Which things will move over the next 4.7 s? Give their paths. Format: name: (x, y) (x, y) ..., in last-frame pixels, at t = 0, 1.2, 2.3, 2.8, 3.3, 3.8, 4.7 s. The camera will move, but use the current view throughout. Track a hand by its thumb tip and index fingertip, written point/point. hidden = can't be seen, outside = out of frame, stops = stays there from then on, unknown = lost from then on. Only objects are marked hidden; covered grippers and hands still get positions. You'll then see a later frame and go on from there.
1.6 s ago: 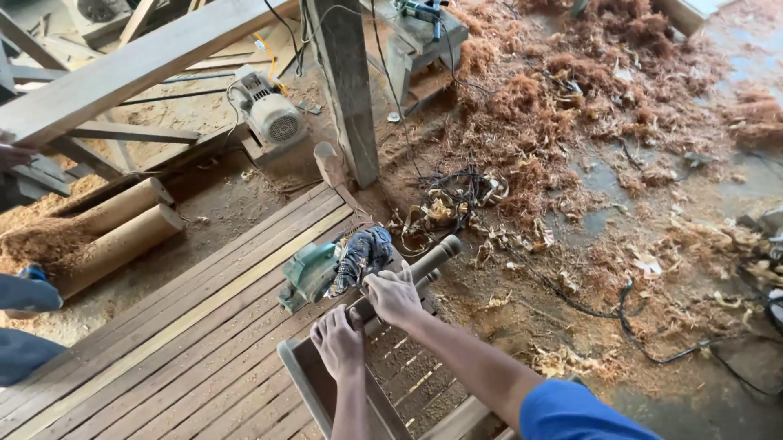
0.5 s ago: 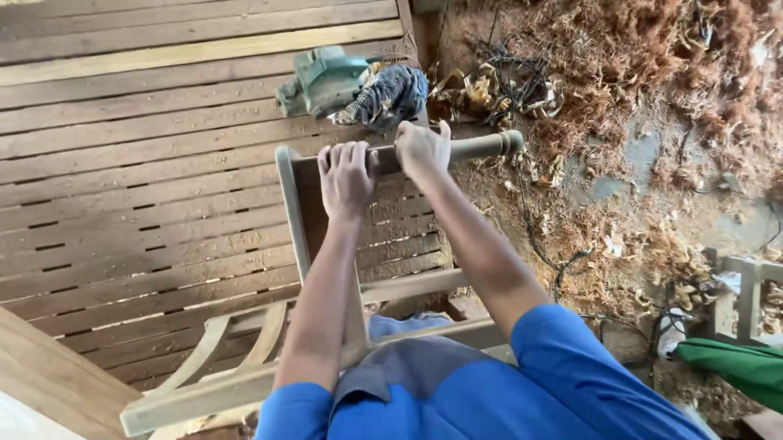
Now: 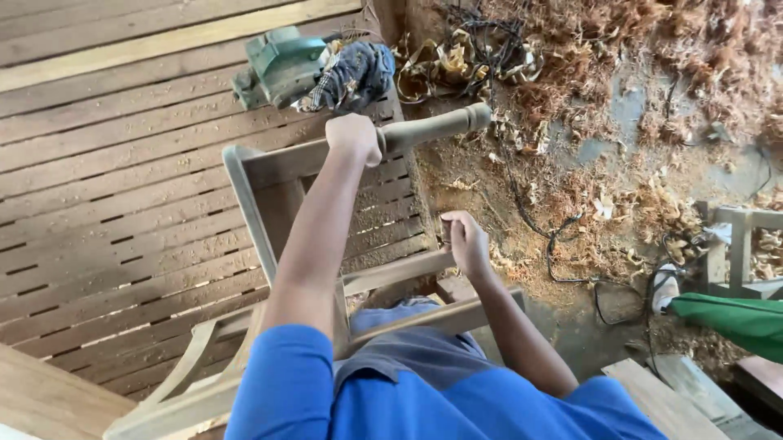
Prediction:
small piece of sandpaper: (447, 230) (360, 152) (351, 129) (352, 142) (384, 178) (366, 142) (375, 134)
left hand: (366, 160)/(362, 149) (320, 180)/(295, 143) stops
right hand: (449, 222)/(436, 217) (363, 153)/(361, 142) (351, 133)/(352, 131) (351, 144)/(347, 132) (383, 176)/(382, 170) (370, 145)/(370, 133) (374, 149)/(375, 123)

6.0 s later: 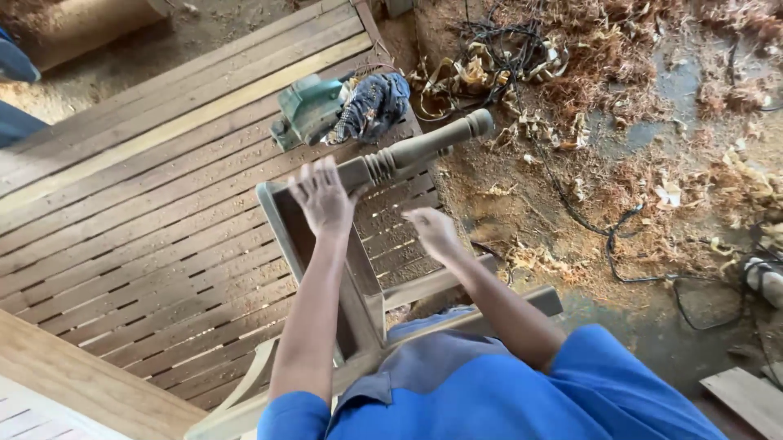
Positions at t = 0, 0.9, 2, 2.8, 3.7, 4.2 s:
small piece of sandpaper: hidden (368, 140) (471, 240) (498, 264) (411, 144) hidden
left hand: (365, 191)/(332, 156) (326, 183)/(312, 168) (355, 179)/(319, 151) (409, 184)/(405, 158) (362, 199)/(357, 195) (373, 202)/(359, 190)
right hand: (411, 213)/(403, 215) (364, 140)/(377, 138) (470, 245)/(476, 238) (497, 262)/(501, 263) (401, 148)/(407, 142) (398, 128)/(403, 134)

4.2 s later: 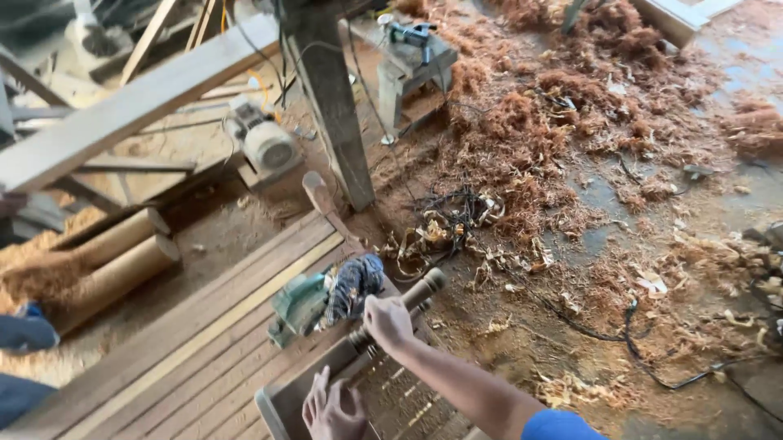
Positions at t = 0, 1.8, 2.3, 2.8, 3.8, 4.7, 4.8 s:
small piece of sandpaper: hidden hidden (379, 301) (420, 266) (405, 273) hidden hidden
left hand: (358, 388)/(342, 379) (359, 318)/(361, 320) (361, 320)/(360, 322) (362, 320)/(355, 324) (354, 329)/(347, 332) (347, 335)/(339, 329) (347, 339)/(339, 331)
right hand: (365, 312)/(369, 316) (396, 293)/(393, 277) (385, 294)/(383, 277) (417, 269)/(413, 268) (409, 279)/(409, 282) (384, 283)/(399, 288) (386, 286)/(399, 291)

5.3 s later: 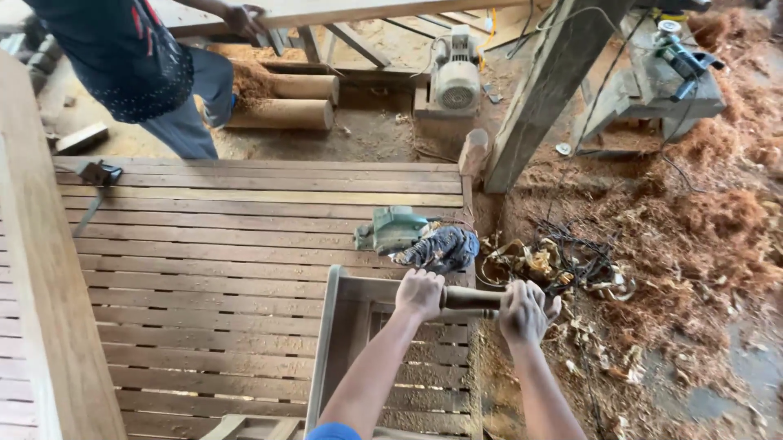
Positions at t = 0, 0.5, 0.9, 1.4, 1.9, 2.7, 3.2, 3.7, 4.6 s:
left hand: (440, 302)/(434, 285) (438, 288)/(438, 288) (436, 287)/(436, 285) (439, 282)/(441, 284) (440, 294)/(433, 287) (438, 292)/(431, 288) (440, 287)/(432, 287) (437, 287)/(429, 287) (446, 302)/(435, 293)
right hand: (510, 289)/(510, 291) (457, 289)/(459, 291) (457, 287)/(449, 283) (453, 283)/(458, 287) (459, 283)/(463, 283) (526, 288)/(529, 291) (512, 284)/(519, 291) (494, 284)/(499, 287) (523, 307)/(528, 298)

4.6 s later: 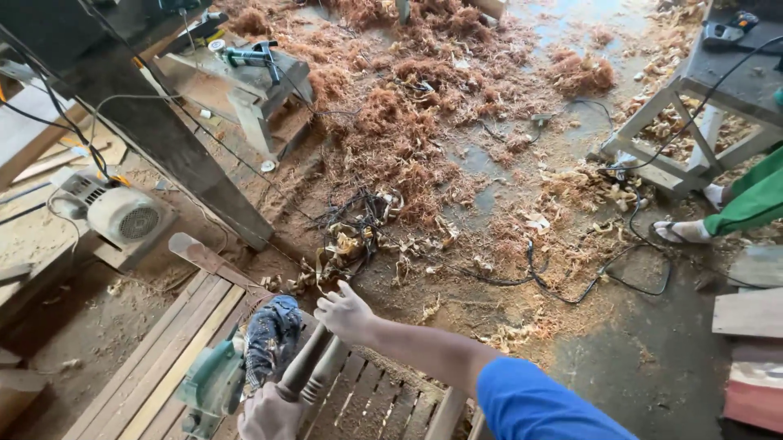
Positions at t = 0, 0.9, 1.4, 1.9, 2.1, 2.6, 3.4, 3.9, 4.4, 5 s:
right hand: (332, 320)/(328, 312) (341, 337)/(340, 334) (323, 335)/(325, 332) (312, 364)/(301, 363) (331, 316)/(331, 312) (327, 319)/(325, 311) (298, 369)/(297, 361) (316, 341)/(313, 338) (345, 324)/(343, 316) (333, 315)/(330, 307)

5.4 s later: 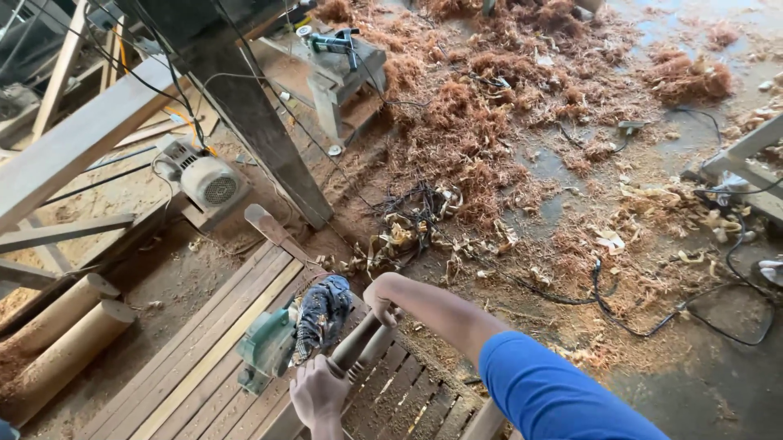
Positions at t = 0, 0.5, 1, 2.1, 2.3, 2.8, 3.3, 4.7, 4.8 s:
small piece of sandpaper: hidden hidden hidden hidden hidden (406, 336) (450, 358) (389, 335) (384, 340)
left hand: (338, 364)/(323, 368) (348, 365)/(330, 367) (339, 364)/(325, 368) (337, 372)/(321, 377) (336, 371)/(322, 374) (327, 389)/(324, 385) (365, 360)/(347, 354) (363, 366)/(345, 364) (365, 367)/(345, 365)
right hand: (396, 322)/(385, 319) (398, 316)/(395, 310) (396, 322)/(381, 321) (400, 314)/(393, 311) (402, 310)/(393, 312) (417, 340)/(402, 341) (451, 348)/(446, 355) (400, 331)/(392, 329) (399, 331)/(393, 328)

